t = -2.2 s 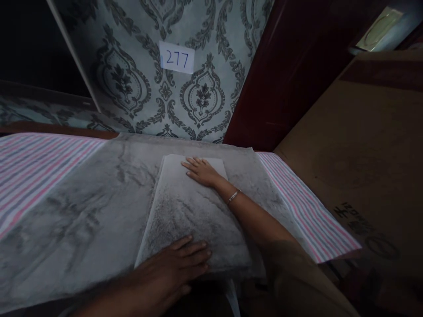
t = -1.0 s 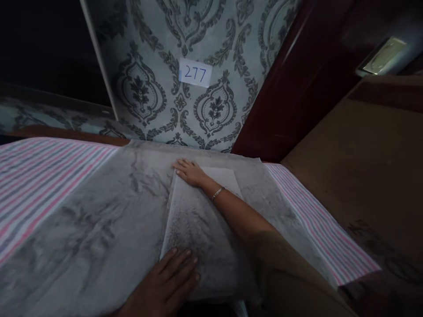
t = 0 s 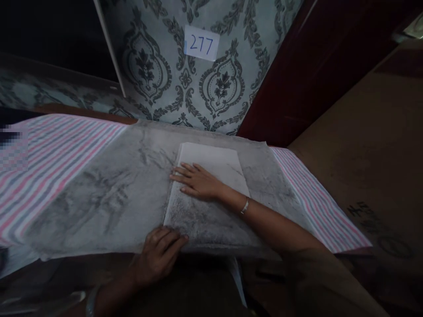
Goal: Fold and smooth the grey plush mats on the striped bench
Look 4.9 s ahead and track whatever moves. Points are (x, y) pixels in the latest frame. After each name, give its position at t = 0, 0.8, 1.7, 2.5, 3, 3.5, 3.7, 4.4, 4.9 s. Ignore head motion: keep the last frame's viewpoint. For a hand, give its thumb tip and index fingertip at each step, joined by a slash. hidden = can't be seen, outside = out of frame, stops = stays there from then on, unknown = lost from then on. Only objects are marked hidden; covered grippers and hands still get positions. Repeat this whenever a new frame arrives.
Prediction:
left hand: (173, 244)/(185, 240) (214, 246)/(225, 237) (205, 241)/(223, 234) (235, 243)/(242, 234) (229, 248)/(245, 235) (159, 203)/(181, 193) (156, 199)/(181, 191) (160, 194)/(183, 189) (165, 192)/(184, 185)
right hand: (180, 191)/(170, 178) (212, 212)/(200, 196) (225, 162)/(221, 150) (224, 155)/(221, 147) (240, 174)/(240, 160) (259, 222)/(252, 197) (259, 217)/(252, 192) (250, 202)/(240, 189) (248, 202)/(239, 189)

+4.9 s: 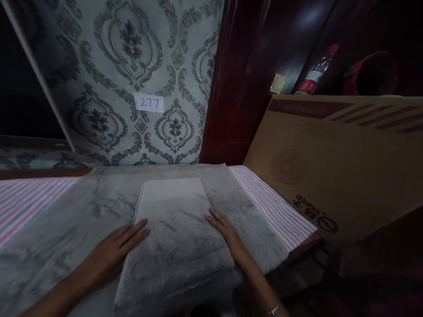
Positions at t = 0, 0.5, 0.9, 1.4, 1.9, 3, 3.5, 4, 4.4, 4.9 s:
folded grey plush mat: (174, 231) (174, 231) (178, 228) (178, 218) (184, 201) (163, 233) stops
left hand: (127, 246)/(148, 231) (131, 246)/(149, 229) (135, 237)/(153, 221) (141, 216)/(148, 196) (142, 182)/(142, 176) (180, 200)/(180, 186) (196, 214)/(194, 200) (153, 202)/(148, 191) (143, 200)/(136, 193) (211, 265)/(205, 233)
right hand: (216, 229)/(205, 218) (174, 298)/(175, 245) (146, 315)/(147, 253) (190, 260)/(161, 223) (214, 217)/(206, 193) (214, 192)/(219, 176) (200, 201)/(193, 193) (198, 202)/(192, 193) (206, 192)/(201, 186) (209, 206)/(208, 198)

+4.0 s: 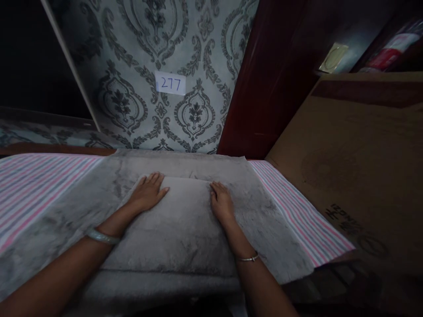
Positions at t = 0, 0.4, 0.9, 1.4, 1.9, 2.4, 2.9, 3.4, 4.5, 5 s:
left hand: (168, 188)/(164, 176) (159, 185)/(153, 177) (223, 261)/(219, 227) (144, 235)/(139, 210) (143, 207)/(141, 188) (218, 200)/(219, 187) (168, 185)/(167, 174) (138, 187)/(133, 177) (132, 235)/(130, 211) (156, 213)/(159, 193)
right hand: (213, 193)/(208, 184) (223, 185)/(218, 178) (225, 200)/(224, 192) (223, 202)/(222, 194) (232, 191)/(233, 178) (224, 194)/(217, 183) (223, 195)/(217, 184) (224, 194)/(218, 183) (216, 224)/(208, 206) (214, 208)/(209, 190)

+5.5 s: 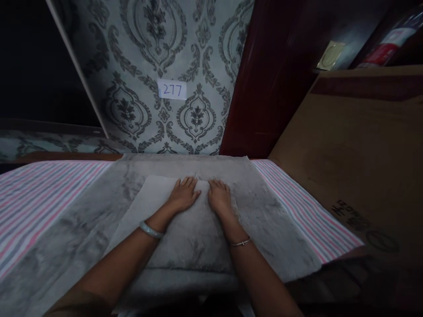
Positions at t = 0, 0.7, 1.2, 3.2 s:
left hand: (199, 192)/(196, 181) (159, 185)/(158, 175) (199, 219)/(201, 198) (139, 197)/(135, 190)
right hand: (211, 190)/(207, 183) (211, 190)/(208, 183) (212, 191)/(209, 183) (240, 225)/(238, 210)

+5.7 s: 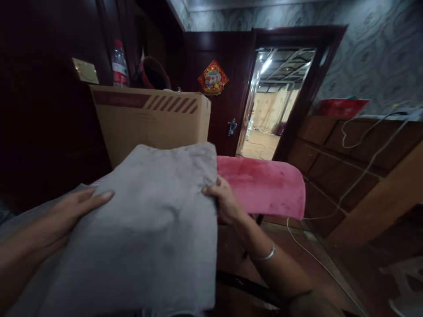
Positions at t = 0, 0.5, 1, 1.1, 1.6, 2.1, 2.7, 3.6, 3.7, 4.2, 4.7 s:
folded grey plush mat: (152, 216) (252, 162) (251, 174) (252, 174) (250, 176) (250, 176) (250, 176) hidden hidden hidden hidden
left hand: (130, 182)/(128, 187) (235, 145)/(230, 147) (230, 155)/(222, 145) (230, 155)/(224, 145) (241, 162)/(233, 144) (243, 175)/(236, 156) (181, 213)/(183, 190) outside outside outside unknown
right hand: (204, 192)/(202, 178) (272, 147)/(278, 139) (271, 156)/(267, 152) (271, 155)/(267, 153) (262, 155)/(263, 145) (250, 163)/(250, 153) (252, 163)/(251, 154) outside outside outside outside

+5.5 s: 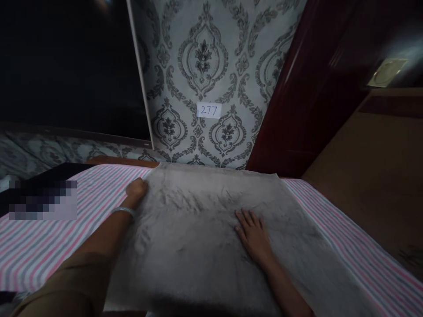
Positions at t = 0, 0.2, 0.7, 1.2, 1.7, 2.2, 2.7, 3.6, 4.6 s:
right hand: (237, 227)/(236, 212) (237, 227)/(236, 213) (239, 228)/(237, 213) (239, 228)/(238, 214) (216, 217)/(218, 203) (255, 208)/(257, 198) (221, 215)/(221, 200) (289, 204)/(282, 195) unknown

